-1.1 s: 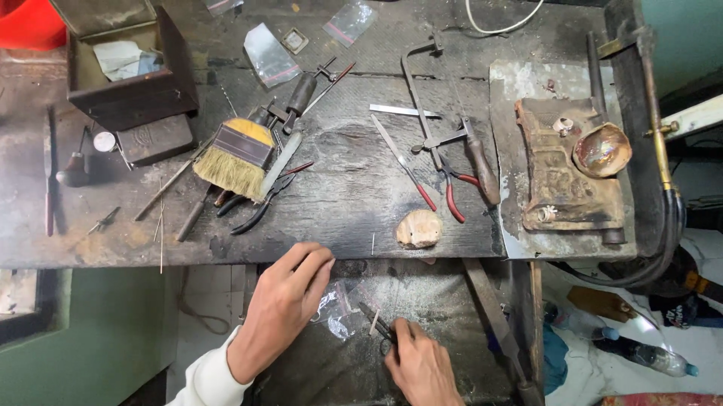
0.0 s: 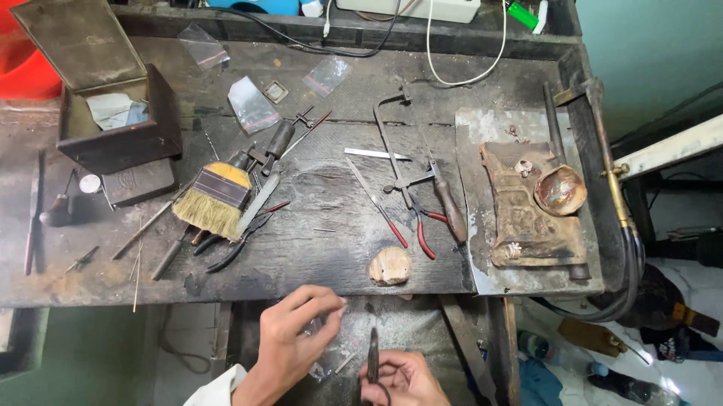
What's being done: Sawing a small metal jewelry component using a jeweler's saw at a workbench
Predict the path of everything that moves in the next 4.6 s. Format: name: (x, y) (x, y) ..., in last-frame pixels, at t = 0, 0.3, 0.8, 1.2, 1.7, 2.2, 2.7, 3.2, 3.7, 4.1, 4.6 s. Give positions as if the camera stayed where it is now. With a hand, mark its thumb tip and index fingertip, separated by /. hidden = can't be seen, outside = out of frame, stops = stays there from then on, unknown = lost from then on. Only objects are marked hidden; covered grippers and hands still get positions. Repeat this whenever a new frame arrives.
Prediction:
black metal shears: (373, 363) (389, 338) (398, 314) (391, 319) (382, 317) (382, 321) (382, 315) (380, 316) stops
small thin metal strip: (343, 306) (374, 304) (379, 292) (377, 289) (371, 289) (362, 297) (365, 290) (362, 290) (361, 291) stops
left hand: (338, 306)/(342, 308) (366, 298)/(364, 298) (364, 291)/(362, 289) (363, 294)/(362, 287) (361, 297)/(362, 290) (358, 304)/(357, 282) (361, 296)/(351, 272) (358, 295)/(346, 275) (357, 296)/(348, 273) (358, 298)/(352, 276) (352, 295)/(364, 296)
right hand: (360, 393)/(362, 374) (377, 351)/(379, 337) (378, 333)/(395, 305) (362, 331)/(391, 312) (356, 330)/(385, 309) (357, 335)/(402, 336) (360, 318)/(391, 327) (356, 319)/(393, 332) (354, 321)/(394, 333) (350, 331)/(399, 334) (352, 334)/(399, 334)

